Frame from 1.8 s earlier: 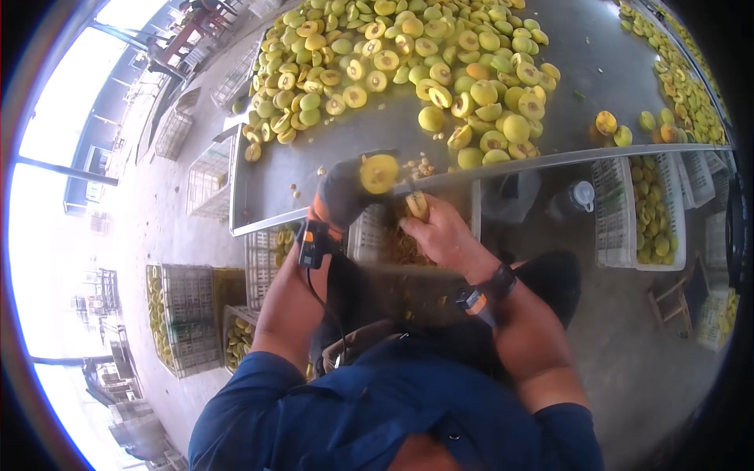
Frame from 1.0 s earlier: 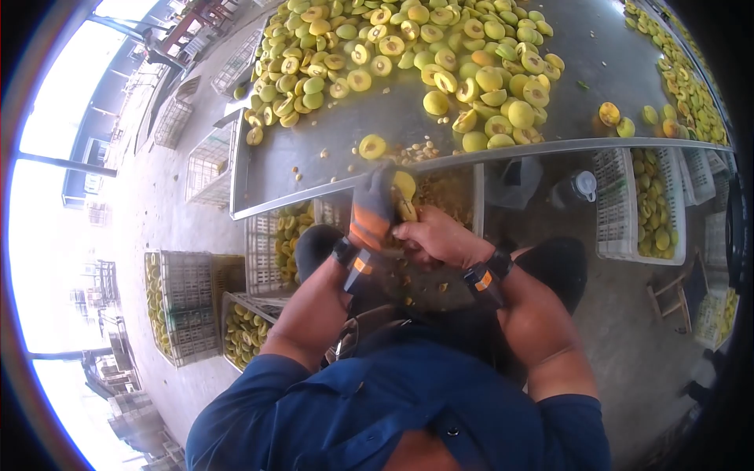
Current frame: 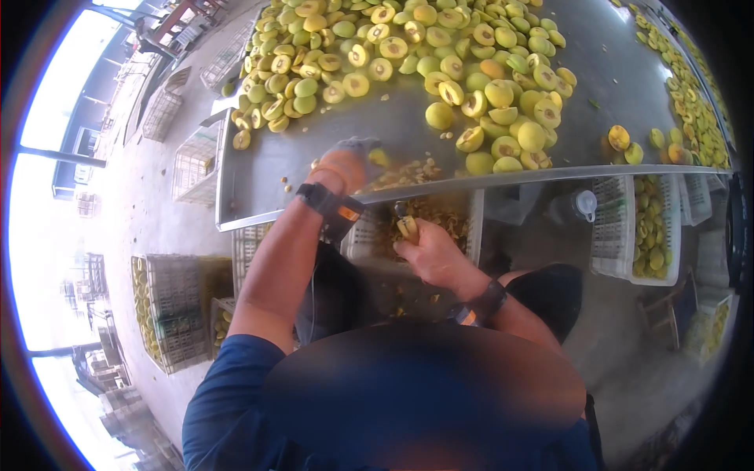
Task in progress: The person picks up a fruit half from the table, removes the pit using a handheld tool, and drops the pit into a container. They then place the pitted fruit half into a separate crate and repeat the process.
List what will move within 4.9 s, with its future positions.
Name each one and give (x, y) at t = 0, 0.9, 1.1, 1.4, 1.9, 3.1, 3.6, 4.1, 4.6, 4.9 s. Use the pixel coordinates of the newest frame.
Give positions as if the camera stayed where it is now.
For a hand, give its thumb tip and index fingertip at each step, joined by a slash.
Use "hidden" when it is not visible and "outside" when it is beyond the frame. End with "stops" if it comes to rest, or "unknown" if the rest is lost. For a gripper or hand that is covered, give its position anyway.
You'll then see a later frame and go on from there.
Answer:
pitting tool with yellowish handle: (406, 225) (391, 238) (399, 240) (398, 245) (392, 241) (375, 189) (382, 195) (368, 200) (380, 202) (383, 208)
yellow-green fruit half: (378, 158) (319, 176) (303, 182) (238, 255) hidden hidden hidden hidden hidden hidden
yellow-green fruit half: hidden hidden hidden hidden hidden hidden (284, 131) (344, 203) (353, 190) (358, 188)
left hand: (379, 163)/(378, 143) (379, 172)/(378, 164) (330, 184)/(327, 173) (253, 254)/(254, 250) (295, 228)/(291, 220) (241, 153)/(235, 149) (292, 139)/(278, 124) (342, 212)/(333, 179) (348, 191)/(344, 157) (358, 196)/(358, 161)
right hand: (398, 244)/(400, 241) (385, 254)/(395, 255) (393, 250)/(402, 259) (394, 258)/(402, 264) (388, 253)/(394, 255) (362, 209)/(375, 211) (372, 209)/(384, 203) (352, 214)/(358, 205) (367, 220)/(366, 208) (382, 226)/(379, 203)

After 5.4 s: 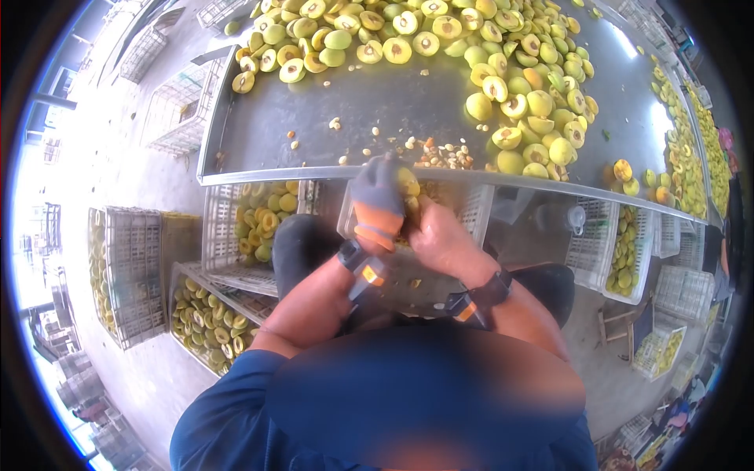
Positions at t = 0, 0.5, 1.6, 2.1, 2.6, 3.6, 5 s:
pitting tool with yellowish handle: (413, 207) (421, 214) (414, 209) (449, 167) (449, 192) (409, 219) (469, 169)
yellow-green fruit half: (408, 184) (426, 192) hidden hidden hidden hidden hidden
yellow-green fruit half: (397, 49) (397, 49) (397, 49) (420, 86) (439, 165) (377, 189) hidden
yellow-green fruit half: (370, 52) (370, 52) (370, 52) (370, 52) (370, 52) (370, 52) (420, 107)
left hand: (395, 161)/(401, 162) (423, 162)/(431, 172) (374, 49)/(367, 33) (421, 92)/(419, 78) (442, 169)/(445, 141) (368, 177)/(381, 158) (420, 116)/(414, 98)
right hand: (407, 216)/(406, 207) (410, 233)/(416, 243) (406, 223)/(416, 220) (440, 178)/(445, 172) (433, 204)/(429, 204) (407, 235)/(411, 224) (461, 178)/(464, 168)

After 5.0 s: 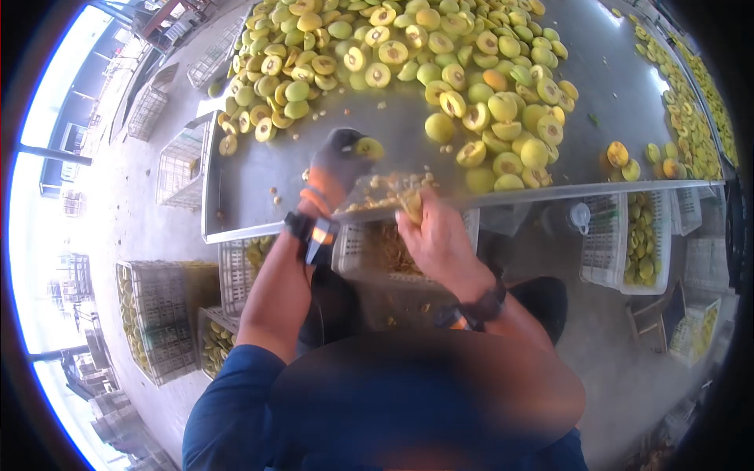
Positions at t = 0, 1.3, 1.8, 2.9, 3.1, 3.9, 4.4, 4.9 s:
pitting tool with yellowish handle: (412, 205) (389, 239) (376, 261) (447, 236) (462, 221) (448, 228) (430, 247) (419, 250)
yellow-green fruit half: (369, 148) (378, 217) (378, 230) hidden hidden hidden hidden hidden
yellow-green fruit half: (439, 127) (439, 127) (439, 127) (440, 127) (431, 126) (412, 203) (404, 204) (398, 210)
left hand: (371, 157)/(364, 139) (373, 224)/(378, 199) (368, 208)/(381, 211) (446, 136)/(444, 113) (437, 130)/(433, 114) (409, 225)/(416, 194) (405, 233)/(409, 194) (391, 216)/(404, 188)
right hand: (404, 216)/(409, 205) (381, 258)/(376, 249) (367, 281)/(372, 289) (429, 249)/(435, 247) (445, 234)/(446, 231) (427, 238)/(425, 231) (411, 262)/(406, 261) (405, 272)/(400, 271)

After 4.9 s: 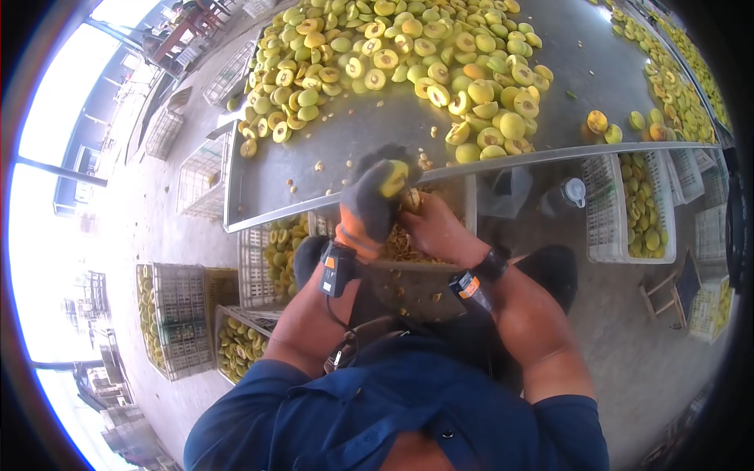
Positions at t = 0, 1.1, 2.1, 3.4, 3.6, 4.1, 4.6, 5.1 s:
pitting tool with yellowish handle: (411, 200) (402, 219) (404, 224) (418, 216) (422, 215) (429, 225) (427, 215) (382, 239)
yellow-green fruit half: (395, 177) (399, 194) hidden hidden hidden hidden hidden hidden
yellow-green fruit half: (438, 95) (438, 95) (438, 95) (437, 102) (415, 114) (365, 207) (359, 214) (367, 215)
left hand: (383, 166)/(394, 148) (401, 183)/(402, 165) (262, 224)/(257, 215) (435, 104)/(434, 89) (414, 118)/(410, 109) (360, 208)/(358, 190) (353, 219)/(354, 199) (364, 223)/(362, 208)
right hand: (400, 219)/(397, 220) (388, 242)/(406, 254) (402, 239)/(410, 228) (416, 230)/(422, 237) (420, 230)/(426, 243) (425, 241)/(435, 241) (417, 229)/(428, 229) (374, 250)/(387, 241)

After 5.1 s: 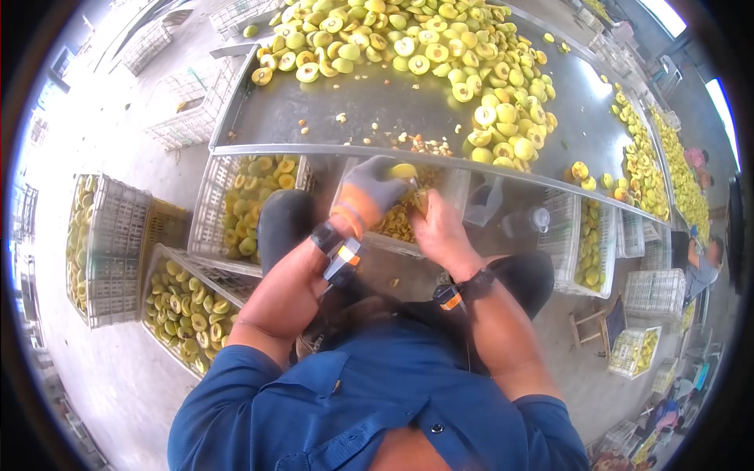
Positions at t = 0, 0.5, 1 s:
pitting tool with yellowish handle: (421, 200) (404, 205) (408, 214)
yellow-green fruit half: (403, 175) (400, 181) (418, 190)
left hand: (405, 181)/(403, 167) (395, 177)/(398, 155) (420, 185)/(421, 174)
right hand: (412, 208)/(421, 204) (396, 215)/(395, 215) (399, 217)/(408, 235)

